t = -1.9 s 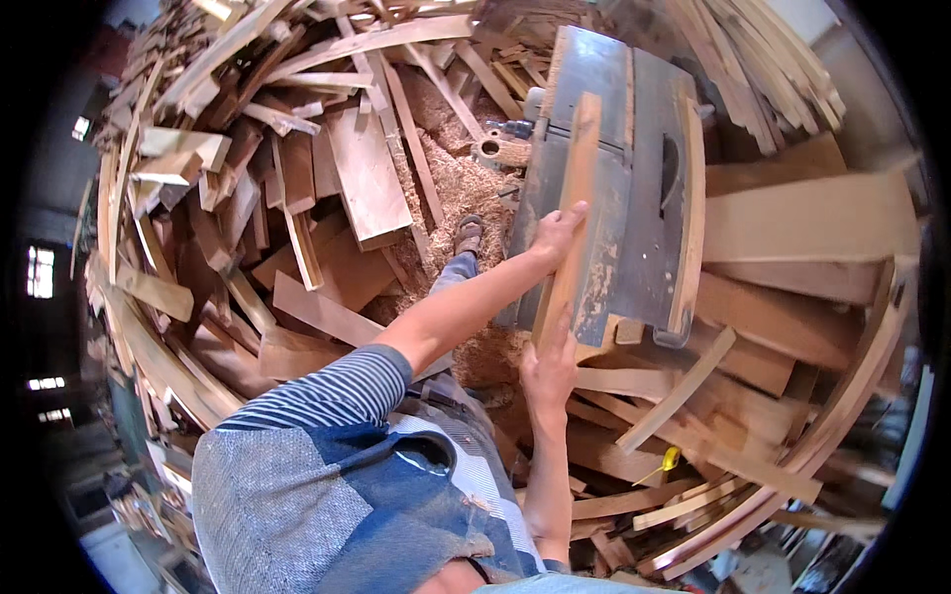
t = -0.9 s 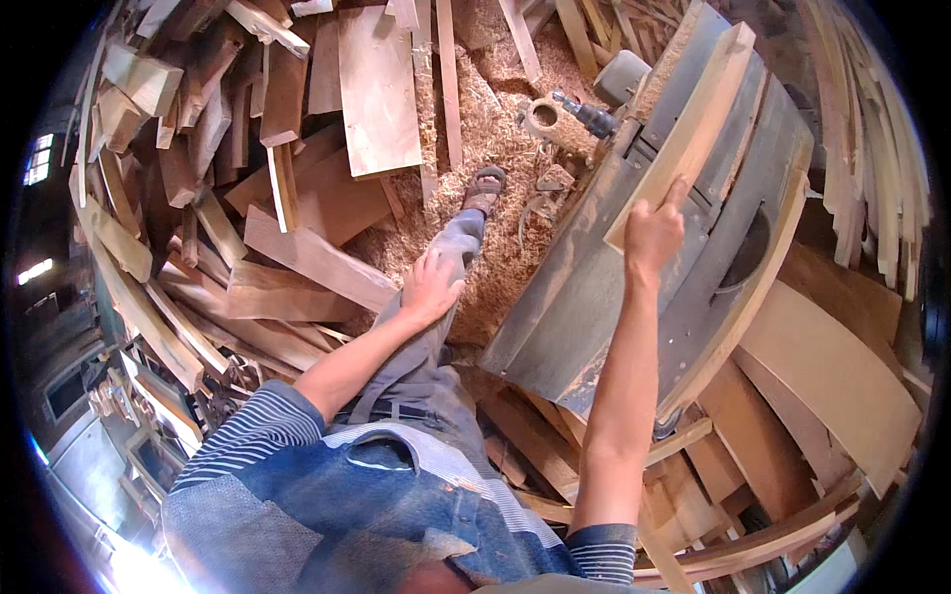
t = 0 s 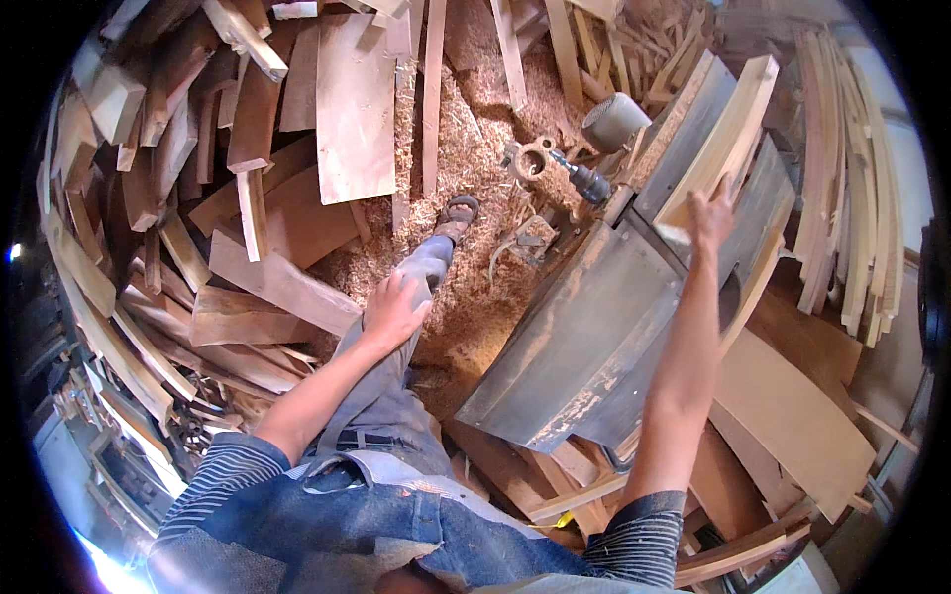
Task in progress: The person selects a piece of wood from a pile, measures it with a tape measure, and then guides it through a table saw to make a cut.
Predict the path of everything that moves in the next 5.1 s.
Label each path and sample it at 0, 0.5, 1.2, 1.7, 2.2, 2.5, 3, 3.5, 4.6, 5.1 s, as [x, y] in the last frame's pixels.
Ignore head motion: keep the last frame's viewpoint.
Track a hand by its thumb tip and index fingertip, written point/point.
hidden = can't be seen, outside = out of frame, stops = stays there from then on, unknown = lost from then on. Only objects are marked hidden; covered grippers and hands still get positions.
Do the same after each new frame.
light wooden plank: [724, 146] [638, 313] [673, 226] [715, 142] [700, 210] [504, 451] [241, 505] [176, 472] [139, 442] [136, 426]
left hand: [427, 306]/[412, 284] [435, 326]/[424, 303] [430, 319]/[420, 295] [432, 307]/[420, 282] [446, 315]/[431, 309] [434, 396]/[458, 369] [222, 488]/[227, 464] [176, 483]/[177, 476] [170, 448]/[173, 461] [174, 438]/[168, 452]
right hand: [694, 193]/[727, 173] [571, 374]/[618, 351] [611, 294]/[652, 268] [682, 197]/[714, 174] [700, 267]/[713, 246] [573, 468]/[599, 416] [326, 564]/[301, 511] [267, 442]/[265, 416] [351, 414]/[356, 401] [433, 437]/[447, 415]

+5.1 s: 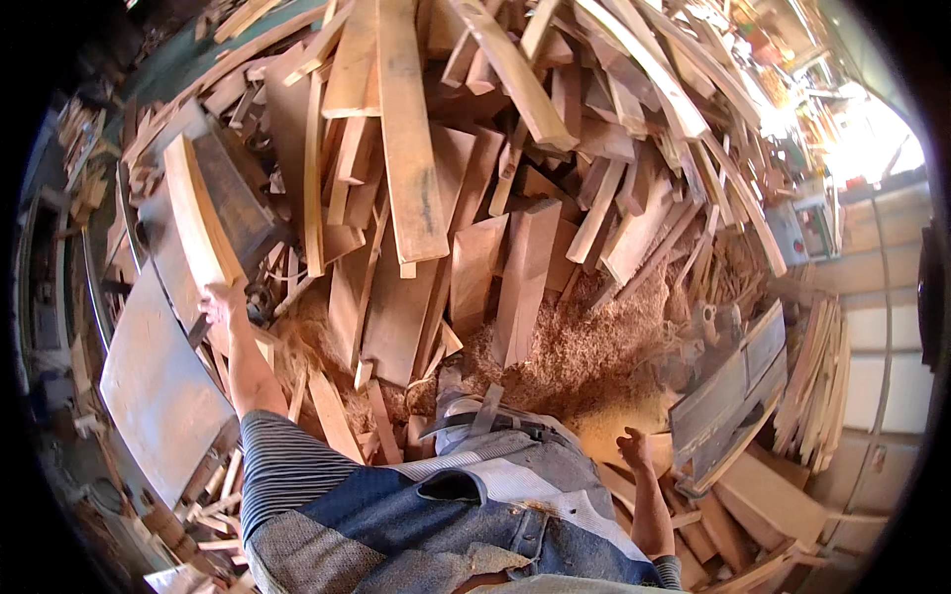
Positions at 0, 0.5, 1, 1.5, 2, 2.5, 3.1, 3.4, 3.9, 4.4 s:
wide yellowish wooden plank: hidden [654, 50] [654, 50] [654, 50] [649, 67] [665, 111] [680, 268] [688, 337] [683, 368] [703, 420]
left hand: [241, 283]/[205, 287] [294, 241]/[256, 246] [528, 134]/[504, 131] [675, 102]/[663, 106] [662, 128]/[646, 117] [685, 186]/[676, 179] [636, 393]/[635, 358] [658, 376]/[651, 350] [684, 365]/[681, 370] [708, 387]/[718, 420]
right hand: [619, 439]/[626, 428] [584, 467]/[589, 466] [586, 449]/[584, 446] [589, 449]/[586, 442] [588, 434]/[585, 431] [668, 361]/[663, 360] [670, 340]/[666, 321] [657, 427]/[669, 403] [605, 485]/[632, 474] [610, 514]/[611, 503]

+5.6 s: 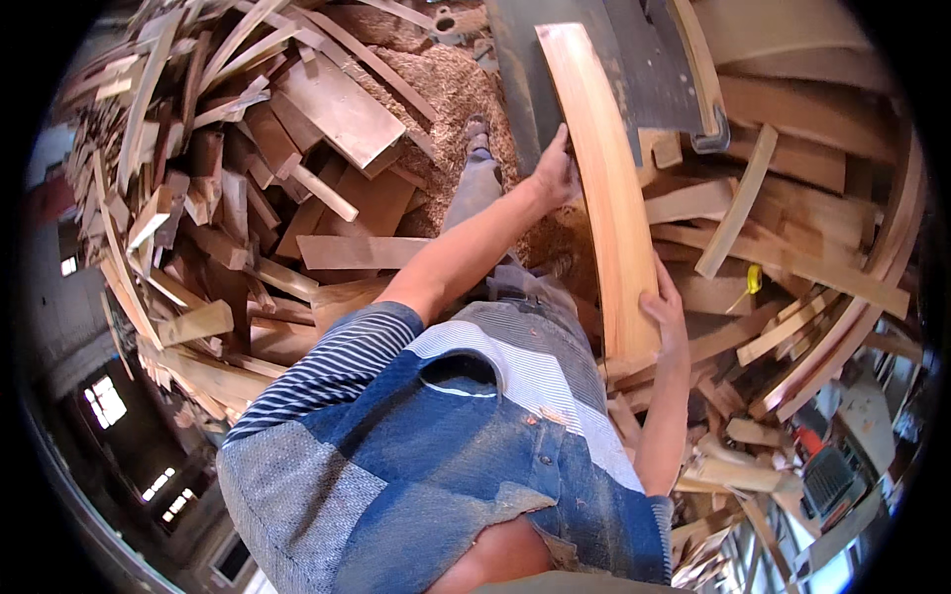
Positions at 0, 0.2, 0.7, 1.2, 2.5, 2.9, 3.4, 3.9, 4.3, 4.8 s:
wide yellowish wooden plank: [609, 193] [606, 189] [579, 140] [550, 71] [559, 96] [549, 49] outside outside [547, 65] [559, 124]
left hand: [564, 122]/[602, 130] [562, 136]/[599, 147] [567, 123]/[546, 107] [565, 56]/[552, 32] [576, 86]/[561, 58] [565, 38]/[547, 14] [512, 11]/[484, 1] [473, 128]/[454, 118] [561, 97]/[535, 75] [570, 101]/[554, 72]
right hand: [646, 291]/[643, 251] [651, 272]/[637, 244] [591, 253]/[610, 207] [570, 193]/[583, 150] [577, 228]/[592, 185] [567, 172]/[578, 126] [551, 60]/[557, 20] [546, 5]/outside [573, 180]/[586, 137] [576, 265]/[590, 225]

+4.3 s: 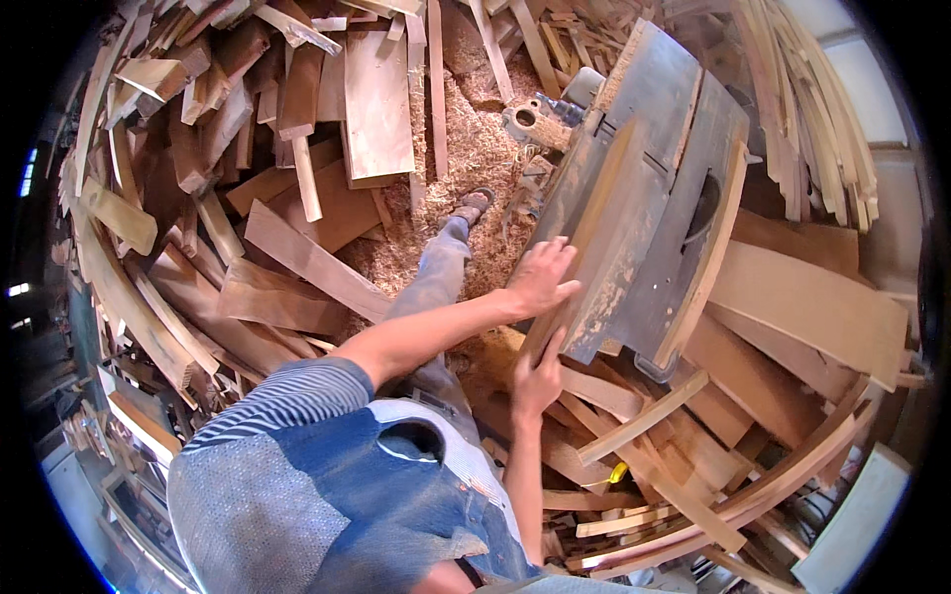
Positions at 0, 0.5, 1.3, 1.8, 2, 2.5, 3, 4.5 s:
wide yellowish wooden plank: [585, 249] [554, 303] [608, 194] [636, 127] [643, 108] [655, 81] [657, 103] [426, 215]
left hand: [573, 284]/[569, 249] [577, 289]/[585, 259] [626, 189]/[611, 154] [465, 253]/[454, 230] [468, 246]/[457, 225] [471, 234]/[460, 216] [489, 235]/[478, 212] [365, 180]/[462, 189]
right hand: [530, 352]/[567, 330] [486, 414]/[519, 395] [564, 294]/[598, 263] [615, 196]/[642, 170] [631, 166]/[656, 142] [649, 121]/[673, 103] [658, 150]/[673, 142] [626, 435]/[636, 438]

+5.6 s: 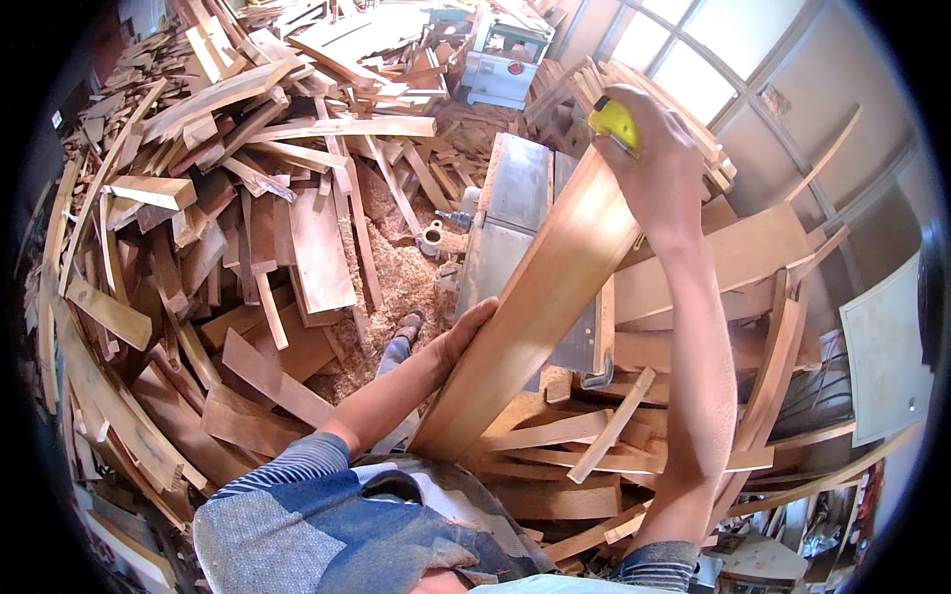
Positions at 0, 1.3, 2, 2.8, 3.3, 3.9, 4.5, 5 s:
wide yellowish wooden plank: [538, 290] [488, 290] [445, 346] [415, 336] [339, 350] [330, 368] [389, 342] [481, 360]
yellow tape measure: [614, 125] [684, 338] [569, 451] [553, 457] [598, 493] [618, 479] stops
left hand: [492, 295]/[548, 319] [439, 272]/[509, 287] [423, 274]/[475, 284] [397, 272]/[438, 285] [324, 296]/[349, 300] [300, 317]/[328, 314] [368, 290]/[390, 298] [483, 314]/[498, 327]
right hand: [613, 137]/[626, 94] [682, 340]/[680, 307] [571, 455]/[558, 434] [558, 443]/[570, 426] [615, 482]/[612, 483] [612, 477]/[616, 492] [626, 481]/[635, 483] [506, 430]/[484, 427]

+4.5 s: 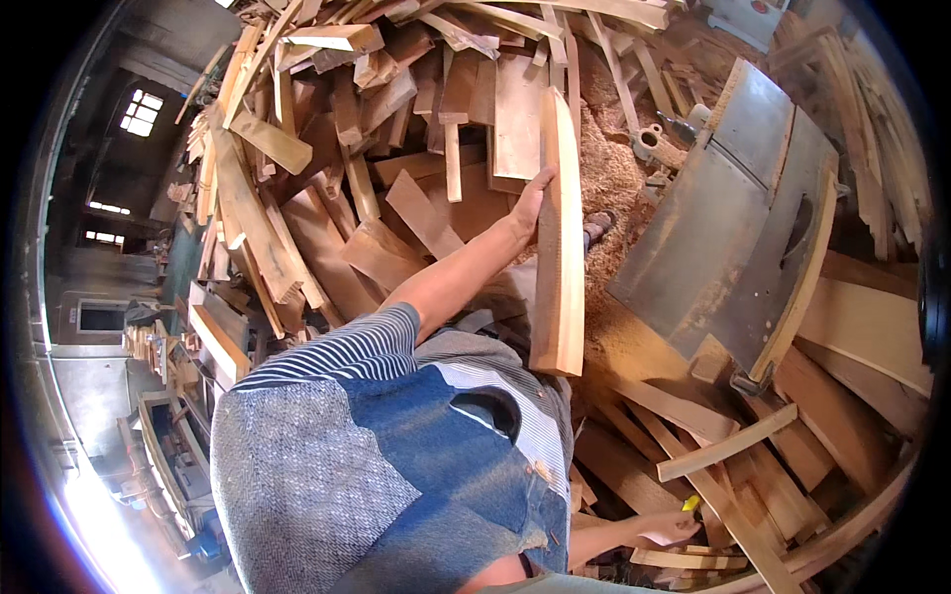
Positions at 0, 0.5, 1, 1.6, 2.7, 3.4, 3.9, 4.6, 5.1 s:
wide yellowish wooden plank: [559, 230] [648, 293] [677, 293] [694, 231] [732, 168] [751, 123] [761, 120] [696, 352] [670, 357]
left hand: [554, 166]/[577, 183] [672, 243]/[682, 265] [683, 257]/[679, 265] [710, 231]/[716, 206] [765, 136]/[761, 118] [676, 107]/[667, 92] [643, 161]/[635, 149] [729, 282]/[732, 304] [703, 304]/[704, 320]
right hand: [696, 508]/[700, 516] [632, 385]/[613, 368] [629, 370]/[675, 347] [628, 329]/[663, 299] [717, 194]/[739, 171] [747, 138]/[762, 124] [763, 141]/[778, 139] [667, 443]/[661, 417] [639, 450]/[652, 418]

